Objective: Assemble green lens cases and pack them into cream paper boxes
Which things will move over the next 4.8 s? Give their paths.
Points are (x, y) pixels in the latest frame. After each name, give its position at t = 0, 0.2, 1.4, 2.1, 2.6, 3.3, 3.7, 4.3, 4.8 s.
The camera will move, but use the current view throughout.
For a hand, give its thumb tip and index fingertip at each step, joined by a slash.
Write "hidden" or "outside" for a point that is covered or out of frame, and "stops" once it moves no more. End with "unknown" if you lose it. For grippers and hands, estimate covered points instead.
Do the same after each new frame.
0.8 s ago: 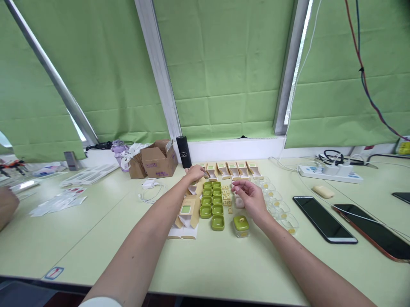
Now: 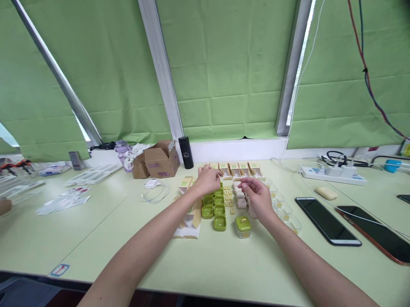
green lens case lid: (243, 223) (243, 223) (225, 188) (229, 189) (229, 188) (227, 190) (226, 189) (225, 192) (225, 193)
clear plastic case body: (243, 233) (243, 233) (230, 191) (232, 190) (232, 191) (229, 194) stops
left hand: (219, 180)/(223, 178) (239, 210)/(240, 200) (227, 186)/(225, 181) (223, 192)/(226, 185) (222, 192)/(225, 185) (220, 186)/(222, 183) (222, 188)/(221, 185) (219, 190)/(220, 191) (219, 192)/(220, 194)
right hand: (241, 183)/(240, 181) (244, 182)/(244, 180) (235, 187)/(233, 185) (239, 187)/(230, 191) (237, 187)/(228, 191) (232, 193)/(235, 183) (228, 197)/(239, 181) (224, 204)/(231, 184) (227, 202)/(231, 183)

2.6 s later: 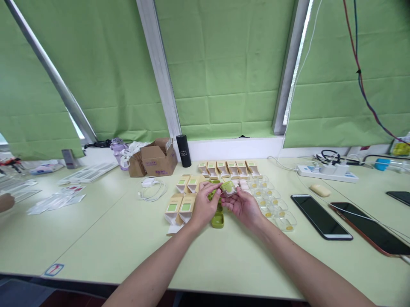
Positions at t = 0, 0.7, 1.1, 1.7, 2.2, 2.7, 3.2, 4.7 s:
green lens case lid: (226, 186) (224, 187) (224, 187) (222, 189) (223, 191) (214, 183) stops
clear plastic case body: (229, 188) (227, 191) (226, 194) (227, 194) (228, 193) (226, 192) (236, 188) (269, 211)
left hand: (220, 190)/(223, 183) (218, 184)/(219, 181) (220, 186)/(219, 183) (216, 188)/(217, 189) (217, 190)/(218, 191) (209, 182)/(208, 183) (207, 178)/(204, 182) (210, 181)/(207, 184)
right hand: (235, 185)/(226, 189) (230, 190)/(233, 181) (226, 194)/(236, 179) (221, 201)/(228, 182) (225, 199)/(228, 181) (228, 198)/(230, 179) (239, 195)/(238, 197) (267, 207)/(262, 196)

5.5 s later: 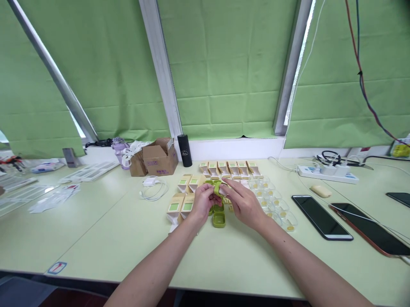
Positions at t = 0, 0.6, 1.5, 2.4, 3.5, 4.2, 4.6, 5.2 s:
green lens case lid: (217, 186) (226, 185) (229, 189) (227, 191) (224, 190) stops
white lens case insert: (223, 188) (231, 186) (235, 189) (232, 192) (228, 192) (230, 191) stops
left hand: (218, 190)/(215, 191) (220, 184)/(218, 192) (217, 183)/(214, 189) (228, 192)/(227, 183) (225, 193)/(229, 187) (225, 191)/(227, 185) stops
right hand: (230, 196)/(218, 188) (231, 192)/(228, 181) (233, 189)/(236, 187) (229, 197)/(233, 181) (231, 195)/(223, 187) (230, 195)/(226, 187) stops

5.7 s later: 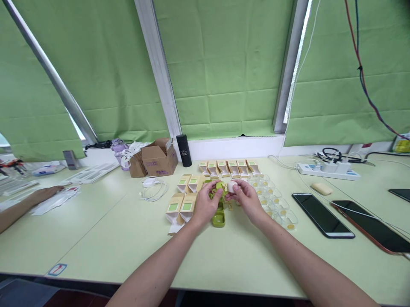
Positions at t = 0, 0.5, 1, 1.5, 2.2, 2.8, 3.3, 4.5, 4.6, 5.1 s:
green lens case lid: (220, 187) (213, 183) (212, 182) (212, 182) (214, 183) (214, 183) (214, 183) (218, 183) (220, 184) (226, 188)
white lens case insert: (233, 186) (241, 180) (243, 179) (242, 179) (241, 196) (240, 206) (240, 207) hidden hidden hidden
left hand: (222, 188)/(221, 181) (214, 182)/(211, 174) (213, 182)/(211, 174) (213, 183)/(211, 175) (214, 184)/(212, 175) (215, 184)/(213, 175) (214, 184)/(212, 175) (220, 189)/(215, 178) (221, 191)/(216, 179) (229, 196)/(220, 184)
right hand: (233, 184)/(231, 183) (245, 178)/(240, 180) (245, 176)/(243, 174) (237, 182)/(239, 173) (245, 201)/(237, 194) (247, 209)/(240, 206) (248, 209)/(242, 207) (235, 198)/(231, 190) (232, 196)/(229, 186) (227, 197)/(229, 184)

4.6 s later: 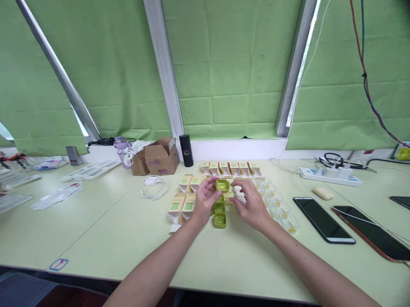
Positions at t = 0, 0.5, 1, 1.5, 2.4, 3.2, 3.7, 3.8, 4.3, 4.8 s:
green lens case lid: (222, 185) (228, 189) (232, 189) (233, 189) (234, 192) (233, 192) (231, 193) (232, 193) (232, 195) (232, 191)
small yellow ring handle: hidden hidden hidden (236, 192) (227, 191) stops
left hand: (224, 192)/(218, 179) (232, 197)/(222, 185) (233, 195)/(227, 188) (229, 192)/(225, 186) (225, 194)/(226, 188) (225, 194)/(227, 192) (224, 193)/(226, 193) (224, 193)/(226, 194) (224, 195)/(226, 196) (226, 196)/(226, 189)

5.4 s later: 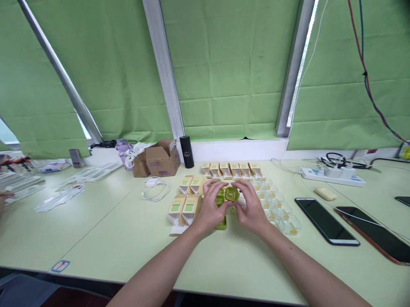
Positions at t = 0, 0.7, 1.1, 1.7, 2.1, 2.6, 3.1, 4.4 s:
green lens case lid: (231, 194) (229, 195) (229, 198) (230, 198) (230, 198) (230, 197) (230, 196) (221, 187)
left hand: (229, 200)/(231, 186) (228, 201)/(230, 189) (229, 203)/(233, 191) (228, 202)/(233, 192) (228, 202)/(233, 192) (227, 201)/(232, 191) (226, 200)/(231, 190) (218, 193)/(219, 182)
right hand: (236, 202)/(231, 184) (238, 197)/(231, 191) (238, 196)/(232, 196) (239, 195)/(233, 198) (239, 196)/(234, 199) (239, 195)/(233, 199) stops

